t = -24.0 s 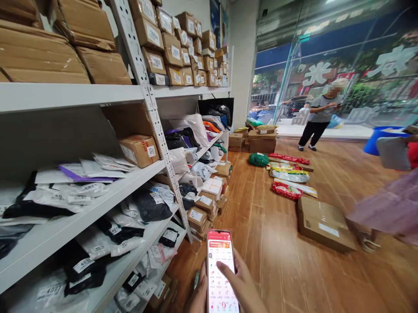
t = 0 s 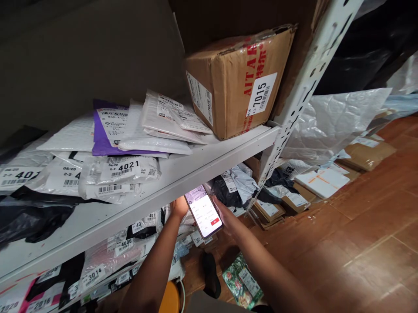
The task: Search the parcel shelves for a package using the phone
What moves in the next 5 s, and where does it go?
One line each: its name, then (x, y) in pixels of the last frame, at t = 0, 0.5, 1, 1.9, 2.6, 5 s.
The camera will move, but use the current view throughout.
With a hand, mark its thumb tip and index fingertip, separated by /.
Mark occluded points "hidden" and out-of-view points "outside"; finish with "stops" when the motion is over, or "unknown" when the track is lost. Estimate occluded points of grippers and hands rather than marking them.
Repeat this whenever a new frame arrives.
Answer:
smartphone: (203, 210) (204, 210) (204, 209) (244, 220) (244, 220) (229, 202)
right hand: (211, 195)/(197, 198) (210, 192)/(195, 199) (211, 191)/(196, 197) (249, 237)/(246, 204) (251, 239)/(247, 205) (228, 199)/(227, 197)

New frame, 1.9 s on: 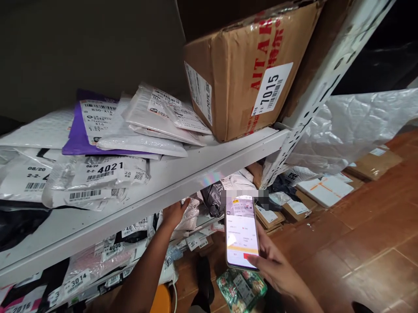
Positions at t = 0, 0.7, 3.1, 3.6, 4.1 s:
smartphone: (242, 232) (242, 233) (227, 209) (234, 210) (223, 210)
right hand: (247, 254)/(245, 213) (249, 258)/(246, 215) (225, 207)/(225, 204) (233, 204)/(231, 201) (220, 205)/(219, 202)

